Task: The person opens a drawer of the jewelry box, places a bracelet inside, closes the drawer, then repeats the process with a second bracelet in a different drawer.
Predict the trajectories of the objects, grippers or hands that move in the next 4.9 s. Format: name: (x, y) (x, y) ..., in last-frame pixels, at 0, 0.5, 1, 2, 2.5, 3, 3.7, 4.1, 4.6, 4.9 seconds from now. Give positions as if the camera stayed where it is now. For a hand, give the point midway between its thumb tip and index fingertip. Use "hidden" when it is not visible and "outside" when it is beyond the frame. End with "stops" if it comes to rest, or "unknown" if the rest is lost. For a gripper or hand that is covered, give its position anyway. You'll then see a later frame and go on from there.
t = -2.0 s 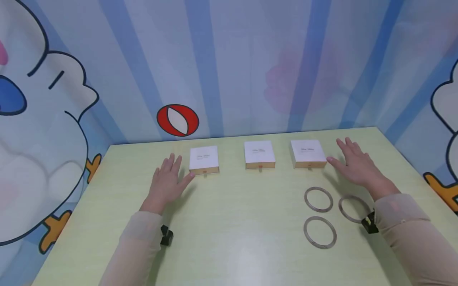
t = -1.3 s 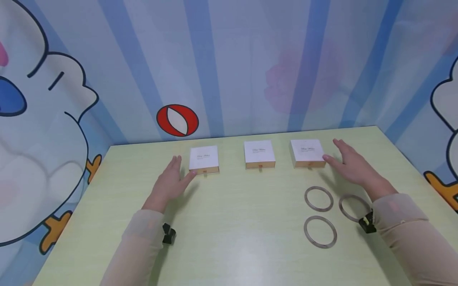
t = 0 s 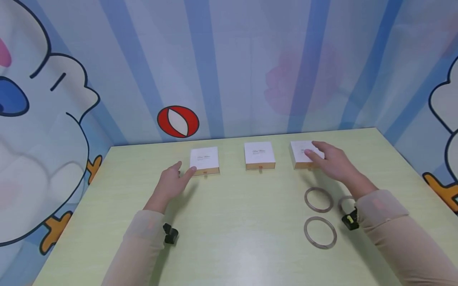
right hand: (302, 146) (292, 147) (281, 148) (252, 153) (242, 157) (235, 159) (227, 159) (223, 161) (218, 163) (218, 163)

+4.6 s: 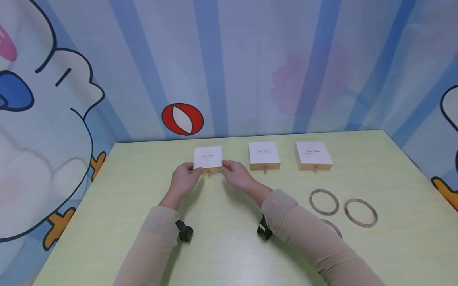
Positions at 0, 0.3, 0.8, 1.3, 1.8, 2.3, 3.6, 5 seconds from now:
white jewelry box with drawer: (208, 159) (208, 159) (210, 160) (212, 164) (213, 166) (215, 167) (218, 171) (218, 172)
left hand: (200, 164) (201, 164) (200, 165) (201, 167) (204, 170) (207, 172) (211, 176) (213, 178)
right hand: (222, 162) (222, 162) (224, 163) (227, 164) (227, 164) (228, 165) (232, 169) (233, 169)

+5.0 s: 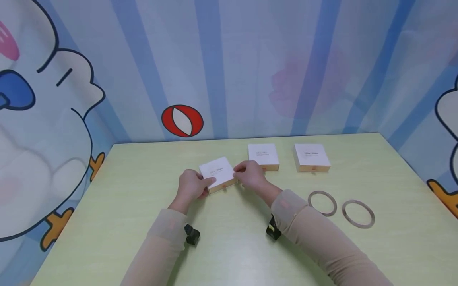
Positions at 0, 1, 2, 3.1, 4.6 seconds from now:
left hand: (212, 179) (212, 179) (212, 178) (211, 164) (211, 166)
right hand: (233, 171) (235, 173) (227, 186) stops

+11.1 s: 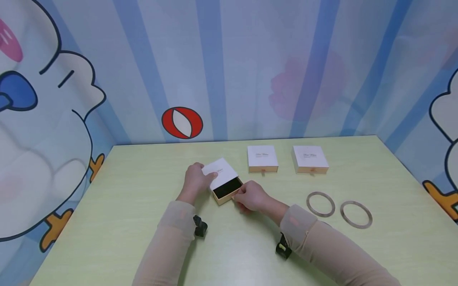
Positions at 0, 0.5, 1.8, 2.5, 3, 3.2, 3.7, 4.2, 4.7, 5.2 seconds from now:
right hand: (235, 197) (236, 198) (238, 201) (240, 202) (240, 203) (241, 204) stops

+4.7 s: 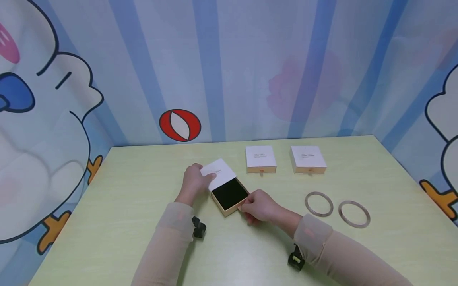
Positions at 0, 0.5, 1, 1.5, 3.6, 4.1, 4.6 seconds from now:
right hand: (241, 206) (241, 208) (241, 208) (241, 208) (250, 206) (254, 206) (257, 205)

